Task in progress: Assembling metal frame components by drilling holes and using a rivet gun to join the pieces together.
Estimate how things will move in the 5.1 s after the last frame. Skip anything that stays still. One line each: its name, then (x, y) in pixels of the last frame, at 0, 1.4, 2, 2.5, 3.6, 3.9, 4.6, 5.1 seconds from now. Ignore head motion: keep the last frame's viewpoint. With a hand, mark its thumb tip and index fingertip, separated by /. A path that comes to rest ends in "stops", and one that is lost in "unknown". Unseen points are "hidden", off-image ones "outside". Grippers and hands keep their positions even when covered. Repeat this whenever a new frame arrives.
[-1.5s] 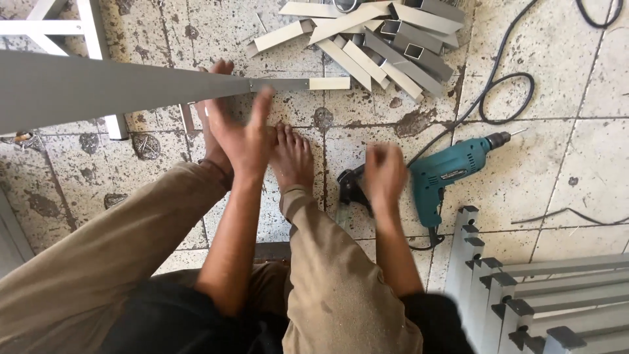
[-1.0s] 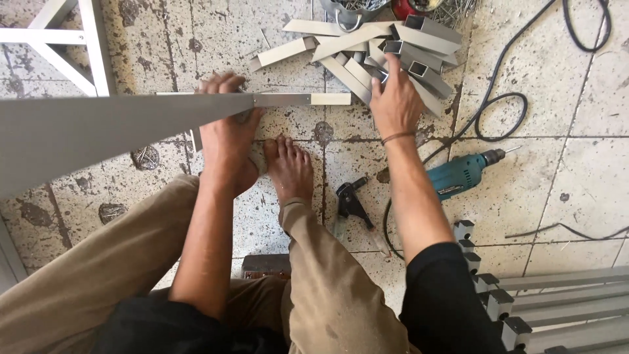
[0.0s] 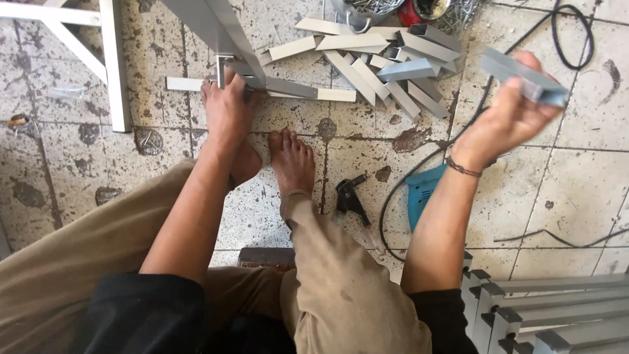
long grey metal tube frame with T-shaped foot: (218, 31) (325, 13) (316, 48) (329, 11) (180, 64) (163, 55) (191, 37) (157, 71)
short grey angle-cut metal brace: (523, 78) outside (354, 65) (356, 66) (289, 107) (298, 102) (300, 101) (309, 101)
left hand: (259, 93)/(251, 84) (288, 92)/(279, 52) (268, 101)/(273, 101) (259, 102)/(264, 98) (287, 113)/(274, 99) (283, 110)/(278, 95) (280, 108)/(278, 89) (285, 113)/(282, 95)
right hand: (510, 77)/(548, 75) outside (287, 56)/outside (333, 69)/(332, 31) (289, 112)/(281, 91) (313, 112)/(306, 83) (323, 111)/(322, 99) (385, 177)/(403, 164)

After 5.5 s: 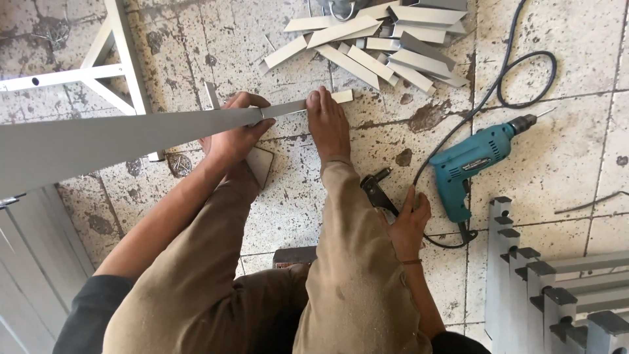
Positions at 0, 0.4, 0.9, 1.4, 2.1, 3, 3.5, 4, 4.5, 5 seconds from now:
long grey metal tube frame with T-shaped foot: (143, 138) (137, 127) (122, 83) (123, 164) (127, 161) (137, 157) (134, 165) (142, 143) (139, 164) (127, 123)
teal corded electric drill: (470, 157) (470, 157) (501, 167) (494, 197) (393, 125) (342, 98) (338, 97) (346, 86) (347, 81) (381, 95)
left hand: (271, 126)/(263, 107) (273, 121)/(264, 105) (272, 119)/(261, 106) (267, 114)/(245, 102) (277, 113)/(252, 107) (280, 116)/(257, 115) (282, 120)/(259, 117) (280, 121)/(265, 112) (279, 120)/(263, 111) (276, 120)/(261, 108)
right hand: (379, 208)/(414, 187) (415, 180)/(485, 169) (470, 171)/(526, 159) (529, 226)/(501, 171) (416, 130)/(390, 107) (338, 122)/(327, 67) (338, 127)/(321, 67) (345, 126)/(331, 57) (349, 112)/(331, 52) (396, 89)/(384, 81)

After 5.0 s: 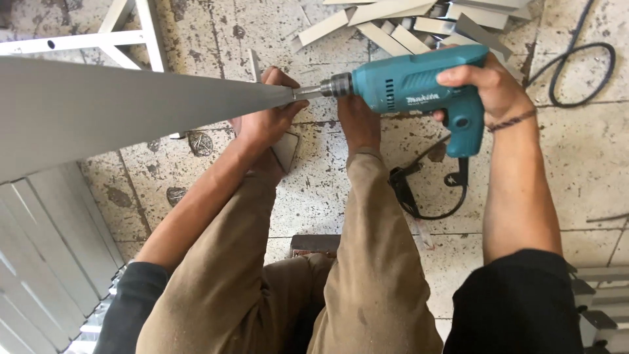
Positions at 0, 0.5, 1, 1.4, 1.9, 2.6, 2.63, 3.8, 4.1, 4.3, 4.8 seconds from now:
long grey metal tube frame with T-shaped foot: (157, 104) (171, 126) (175, 125) (177, 147) (231, 127) stops
short grey angle-cut metal brace: (311, 91) (307, 96) (306, 95) (314, 96) (322, 92) (329, 89) (330, 88) hidden hidden hidden hidden
teal corded electric drill: (421, 85) (423, 74) (423, 73) (434, 78) (490, 154) (463, 113) (458, 112) (462, 92) (460, 92) (462, 92) (432, 90)
left hand: (305, 103)/(291, 89) (307, 106)/(292, 94) (309, 104)/(294, 90) (314, 103)/(297, 92) (314, 136)/(317, 131) (330, 97)/(332, 86) (330, 98)/(331, 88) (337, 94)/(341, 76) stops
right hand: (447, 81)/(432, 70) (444, 79)/(422, 48) (442, 80)/(422, 47) (455, 96)/(431, 56) (504, 182)/(509, 136) (471, 140)/(471, 93) (466, 134)/(466, 92) (476, 104)/(472, 73) (472, 107)/(468, 76) (472, 106)/(468, 76) (435, 104)/(456, 92)

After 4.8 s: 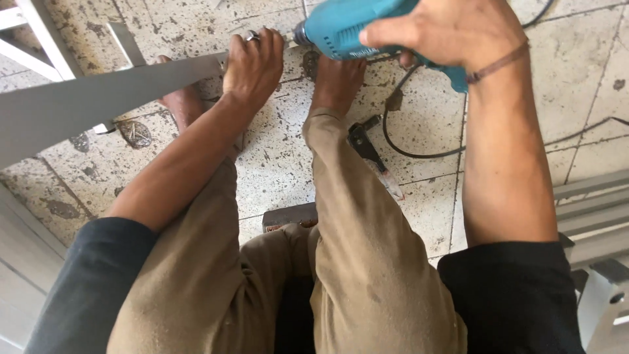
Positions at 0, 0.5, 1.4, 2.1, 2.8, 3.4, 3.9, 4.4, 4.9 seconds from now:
teal corded electric drill: (359, 22) (338, 28) (389, 25) (379, 20) (339, 31) (327, 31) (336, 26) (341, 29) (472, 94)
right hand: (365, 38)/(387, 21) (346, 62)/outside (401, 44)/outside (397, 21)/outside (340, 55)/(373, 27) (335, 51)/(359, 46) (347, 49)/(365, 22) (348, 45)/(361, 35) (438, 118)/(508, 94)

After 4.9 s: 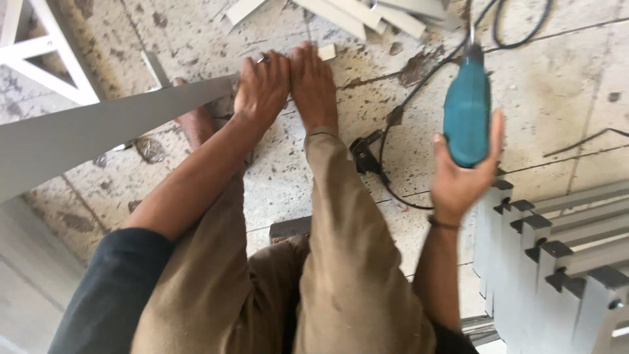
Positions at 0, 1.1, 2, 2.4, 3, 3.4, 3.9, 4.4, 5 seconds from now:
teal corded electric drill: (468, 113) (448, 112) stops
black hand rivet gun with wrapped handles: (367, 160) (367, 157) hidden hidden (396, 149) (373, 120) (321, 114) (293, 110) (296, 100)
small silver blind rivet: hidden hidden outside outside (343, 28) (339, 32) (266, 39) (221, 68) hidden
left hand: (272, 77)/(271, 59) outside outside outside (335, 36)/outside (351, 31)/(334, 12) (252, 60)/(259, 60) (240, 69)/(205, 71) (245, 73)/(202, 66)
right hand: (436, 135)/(502, 114) (363, 173)/(377, 152) outside unknown

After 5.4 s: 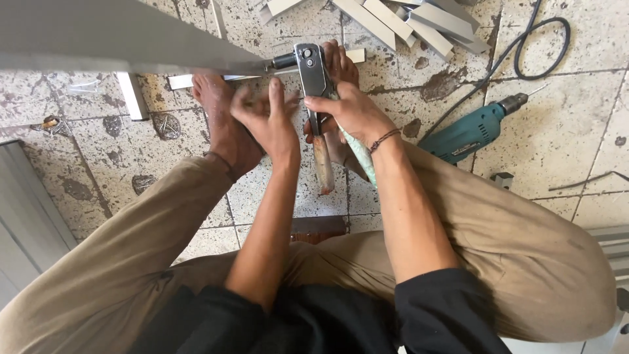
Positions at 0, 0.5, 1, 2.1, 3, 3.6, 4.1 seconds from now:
black hand rivet gun with wrapped handles: (320, 110) (325, 115) (321, 99) (318, 120) (321, 112) (384, 143) (372, 217)
left hand: (282, 83)/(259, 80) (324, 51)/(330, 71) (316, 52)/(319, 71) (326, 62)/(319, 82) (327, 55)/(323, 74) (354, 61)/(358, 75) outside
right hand: (309, 101)/(306, 76) (334, 148)/(326, 145) (368, 124)/(366, 116) (306, 160)/(304, 159) (311, 147)/(308, 158) (362, 199)/(360, 186) (344, 245)/(347, 214)

